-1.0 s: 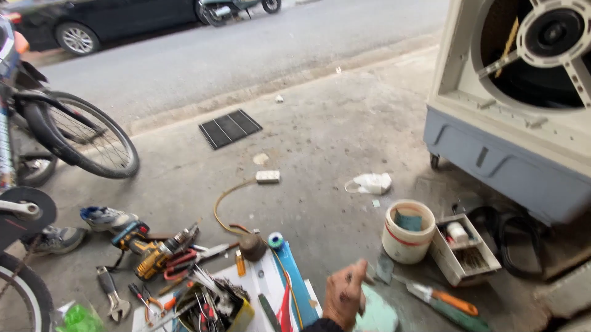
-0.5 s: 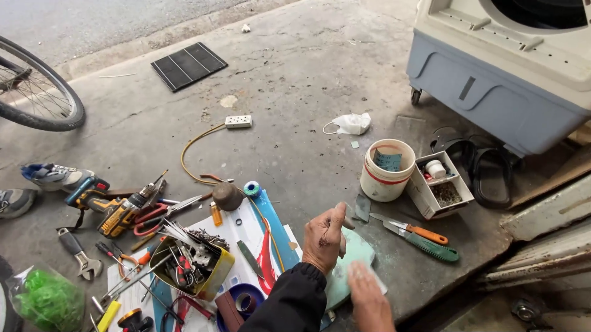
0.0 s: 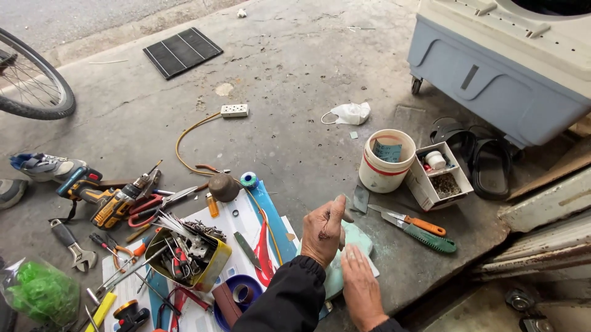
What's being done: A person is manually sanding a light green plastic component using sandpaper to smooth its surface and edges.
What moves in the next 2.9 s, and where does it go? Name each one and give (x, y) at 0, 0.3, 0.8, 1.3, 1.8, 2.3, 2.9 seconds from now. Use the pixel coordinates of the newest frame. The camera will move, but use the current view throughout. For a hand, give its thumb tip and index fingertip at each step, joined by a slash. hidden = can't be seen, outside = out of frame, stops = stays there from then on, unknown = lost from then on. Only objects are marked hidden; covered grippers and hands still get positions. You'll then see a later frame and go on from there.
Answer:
white sandpaper sheet: (366, 267) (366, 264) (366, 274) (366, 249) (365, 247) (365, 254) (366, 237)
right hand: (351, 279)/(342, 253) (353, 275)/(342, 251) (353, 291)/(341, 262) (351, 264)/(343, 243) (348, 263)/(342, 244) (351, 263)/(339, 239) (347, 252)/(344, 233)

